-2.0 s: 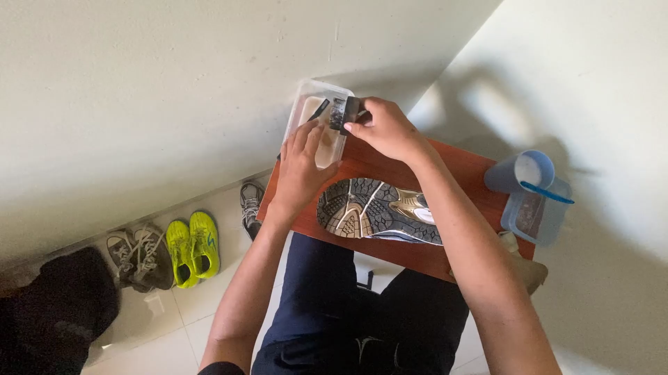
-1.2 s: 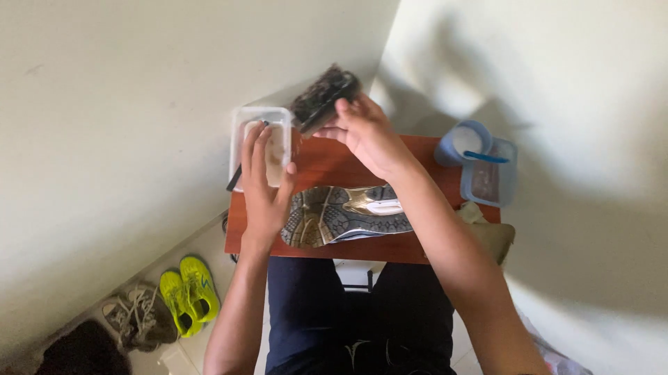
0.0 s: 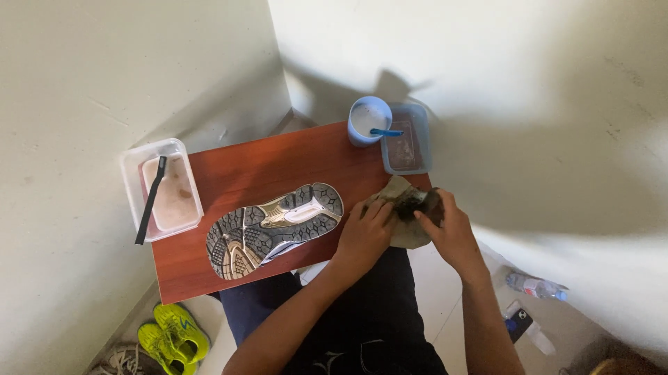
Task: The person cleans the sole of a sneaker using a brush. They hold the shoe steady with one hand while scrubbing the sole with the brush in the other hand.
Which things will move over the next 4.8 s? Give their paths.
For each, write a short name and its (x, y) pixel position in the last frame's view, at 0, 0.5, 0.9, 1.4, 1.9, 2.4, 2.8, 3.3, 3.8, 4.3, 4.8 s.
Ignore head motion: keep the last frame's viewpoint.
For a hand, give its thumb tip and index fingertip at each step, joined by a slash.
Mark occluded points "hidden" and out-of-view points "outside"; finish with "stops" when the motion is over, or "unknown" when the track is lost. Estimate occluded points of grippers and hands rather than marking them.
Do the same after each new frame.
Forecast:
wooden shoe brush with black bristles: (420, 205) (426, 204) (425, 195) (407, 135) (418, 132) (446, 132) (450, 151) (402, 138) (428, 131) (448, 158) (342, 191)
sneaker with black and white treaded sole: (274, 228) (274, 228) (274, 228) (274, 228) (274, 228) (274, 228) (274, 228) (274, 228) (274, 228) (274, 228) (289, 229)
left hand: (387, 224)/(392, 218) (383, 231)/(391, 218) (387, 230)/(390, 219) (395, 197)/(397, 180) (397, 198)/(399, 182) (410, 214)/(410, 193) (390, 237)/(393, 216) (403, 193)/(402, 175) (410, 208)/(409, 190) (325, 241)/(318, 207) (326, 243)/(310, 202)
right hand: (414, 210)/(430, 197) (423, 210)/(443, 197) (428, 202)/(452, 196) (404, 139)/(418, 133) (419, 131)/(426, 120) (452, 138)/(450, 115) (466, 147)/(460, 132) (399, 140)/(411, 128) (430, 139)/(430, 119) (460, 165)/(452, 142) (354, 196)/(349, 172)

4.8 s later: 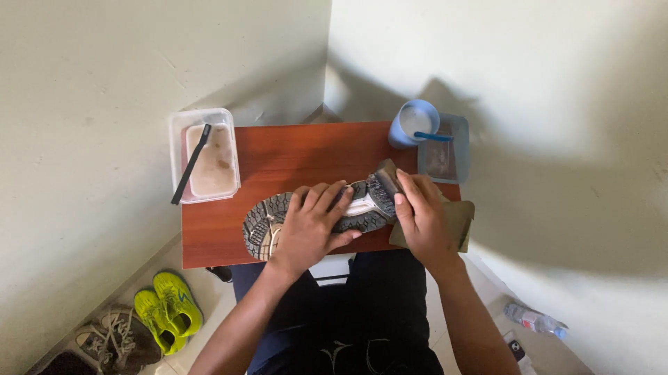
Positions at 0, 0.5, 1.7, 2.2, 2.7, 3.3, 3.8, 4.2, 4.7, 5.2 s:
wooden shoe brush with black bristles: (388, 185) (392, 192) (392, 206) (404, 221) (395, 199) (386, 199) (384, 194) (408, 230) (397, 201) (382, 192)
left hand: (362, 234)/(353, 191) (365, 241)/(363, 194) (361, 237)/(361, 191) (362, 236)/(356, 191) (363, 232)/(353, 190) (371, 244)/(352, 193) (367, 237)/(354, 194) stops
right hand: (401, 192)/(399, 169) (392, 207)/(394, 179) (393, 221)/(393, 194) (399, 238)/(405, 208) (393, 211)/(397, 181) (386, 214)/(388, 184) (383, 208)/(386, 179) (408, 238)/(413, 209) (393, 216)/(399, 186) (382, 207)/(385, 177)

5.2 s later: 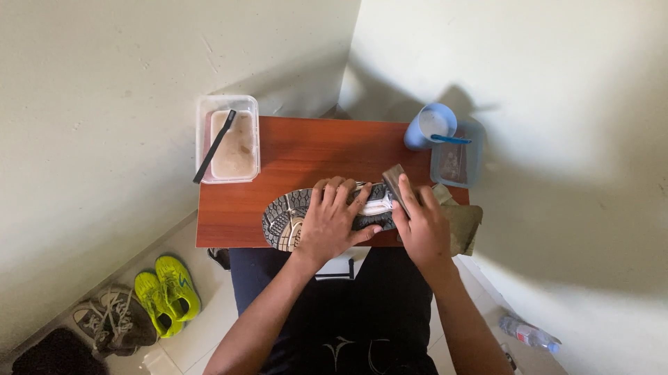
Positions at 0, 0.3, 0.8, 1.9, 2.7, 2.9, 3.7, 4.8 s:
wooden shoe brush with black bristles: (398, 189) (408, 217) (399, 197) (406, 195) (400, 185) (409, 195) (408, 198) (407, 215)
right hand: (396, 204)/(401, 175) (406, 231)/(412, 204) (398, 212)/(403, 184) (403, 208)/(410, 181) (398, 199)/(403, 172) (407, 210)/(413, 182) (406, 211)/(413, 183) (402, 227)/(411, 201)

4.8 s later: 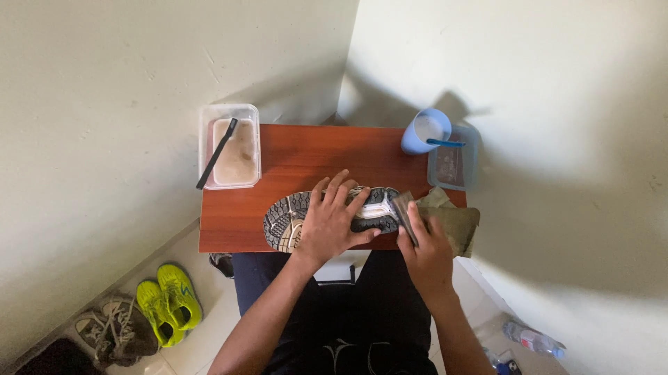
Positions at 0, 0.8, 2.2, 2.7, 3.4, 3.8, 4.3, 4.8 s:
wooden shoe brush with black bristles: (406, 217) (402, 199) (415, 198) (410, 224) (401, 218) (400, 183) (415, 224) (417, 217)
right hand: (402, 229)/(410, 203) (397, 211)/(406, 185) (412, 208)/(422, 183) (405, 236)/(414, 209) (399, 236)/(398, 209) (398, 196)/(405, 171) (413, 234)/(424, 208) (411, 227)/(425, 203)

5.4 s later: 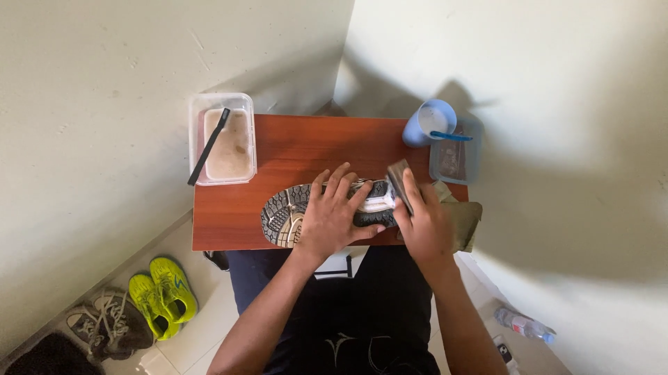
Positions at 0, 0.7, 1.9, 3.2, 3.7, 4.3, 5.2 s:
wooden shoe brush with black bristles: (402, 185) (407, 180) (404, 198) (414, 220) (414, 221) (419, 187) (413, 183)
right hand: (400, 199)/(405, 171) (414, 195)/(410, 166) (377, 219)/(387, 193) (387, 241)/(400, 211) (383, 239)/(397, 214) (395, 197)/(407, 174) (393, 192)/(401, 169)

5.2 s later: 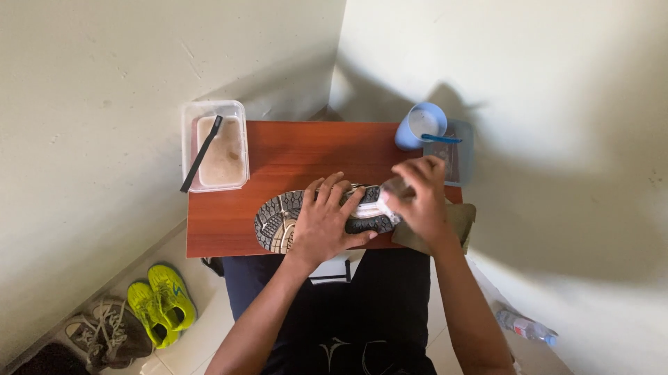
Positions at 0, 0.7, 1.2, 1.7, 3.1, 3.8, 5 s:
wooden shoe brush with black bristles: (405, 185) (410, 206) (418, 209) (418, 204) (410, 181) (413, 199) (408, 221)
right hand: (385, 194)/(393, 171) (391, 218)/(399, 190) (399, 220)/(410, 192) (399, 214)/(406, 185) (389, 186)/(398, 165) (392, 209)/(403, 184) (406, 234)/(414, 208)

